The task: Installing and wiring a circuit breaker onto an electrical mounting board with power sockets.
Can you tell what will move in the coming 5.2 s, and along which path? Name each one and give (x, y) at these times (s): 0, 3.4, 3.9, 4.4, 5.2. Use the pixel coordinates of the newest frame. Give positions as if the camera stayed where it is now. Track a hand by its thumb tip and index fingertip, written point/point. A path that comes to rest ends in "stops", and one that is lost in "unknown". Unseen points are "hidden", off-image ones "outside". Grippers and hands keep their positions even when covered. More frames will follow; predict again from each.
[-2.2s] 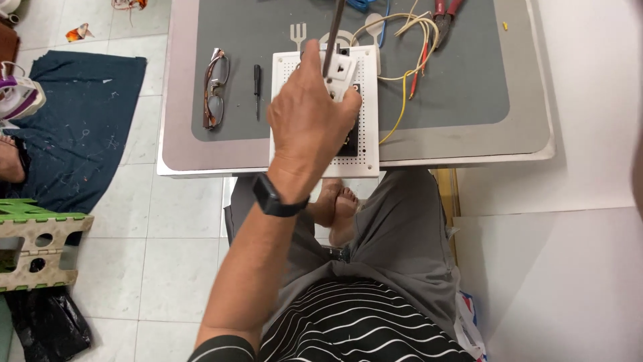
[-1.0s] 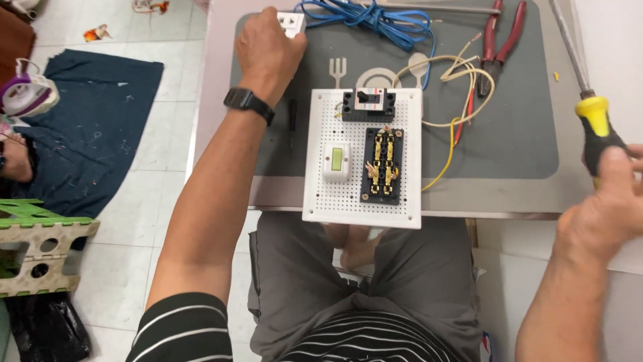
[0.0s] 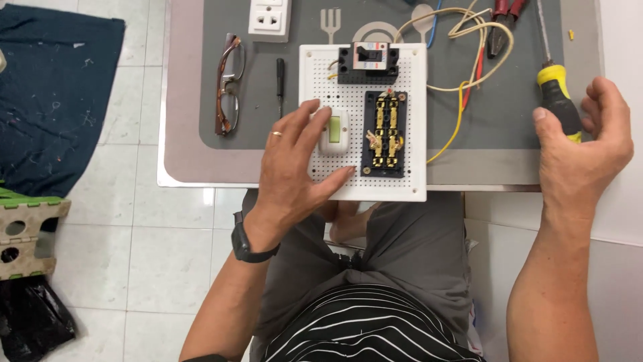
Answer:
yellow and black screwdriver: (551, 72) hidden hidden hidden (456, 83)
left hand: (349, 168)/(329, 110) (330, 149)/(324, 120) (334, 152)/(328, 117) (335, 153)/(331, 115) (343, 154)/(335, 112)

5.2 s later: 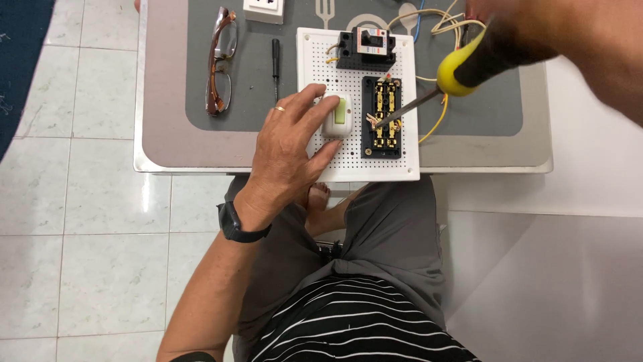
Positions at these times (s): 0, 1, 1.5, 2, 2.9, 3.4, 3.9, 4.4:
yellow and black screwdriver: (454, 76) (518, 77) (546, 78) (527, 83) (476, 81) stops
left hand: (338, 144)/(337, 100) (372, 134)/(383, 125) (375, 138)/(382, 137) (382, 150)/(386, 131) (391, 155)/(391, 163) (386, 145)/(388, 143) (396, 136)/(397, 142) (398, 140)/(402, 126)

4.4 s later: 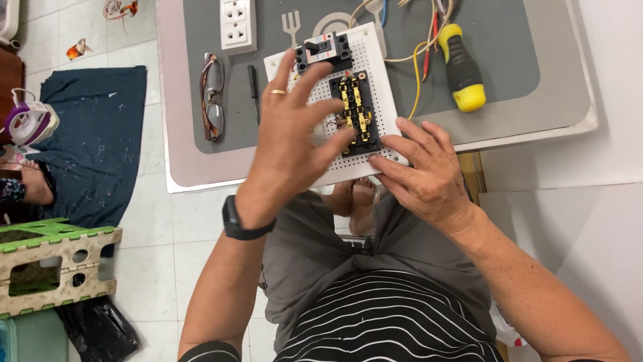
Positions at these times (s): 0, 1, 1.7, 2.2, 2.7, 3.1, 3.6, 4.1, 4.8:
white mounting board with breaker: (336, 105) (335, 106) (340, 105) (350, 49) (353, 30) (342, 43) (330, 36) (326, 64) (333, 109)
yellow wire: (418, 93) (418, 93) (418, 93) (412, 58) (424, 37) (385, 59) (356, 92) (350, 87) (368, 163)
left hand: (342, 127)/(342, 113) (332, 128)/(348, 121) (360, 168)/(371, 138) (328, 83)/(351, 21) (330, 46)/outside (333, 74)/(353, 11) (321, 65)/(334, 5) (314, 88)/(327, 37) (348, 162)/(348, 144)
right hand: (379, 168)/(374, 158) (381, 172)/(374, 157) (395, 165)/(395, 156) (477, 109)/(498, 87) (465, 107)/(488, 71) (401, 80)/(405, 75) (362, 109)/(361, 102) (355, 101)/(345, 94) (370, 154)/(362, 161)

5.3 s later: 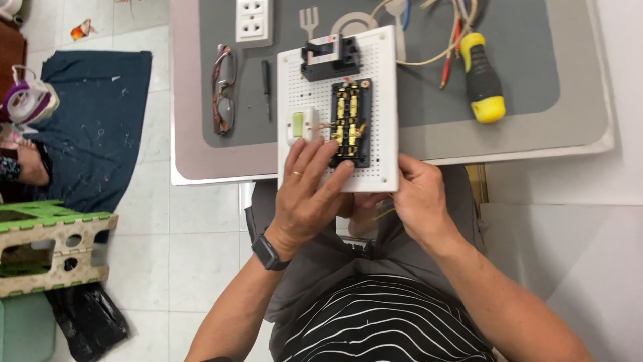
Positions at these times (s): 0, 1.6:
white mounting board with breaker: (338, 114) (313, 10)
yellow wire: (384, 212) (381, 79)
left hand: (349, 173)/(354, 159) outside
right hand: (383, 157)/(370, 167) (364, 60)/(355, 58)

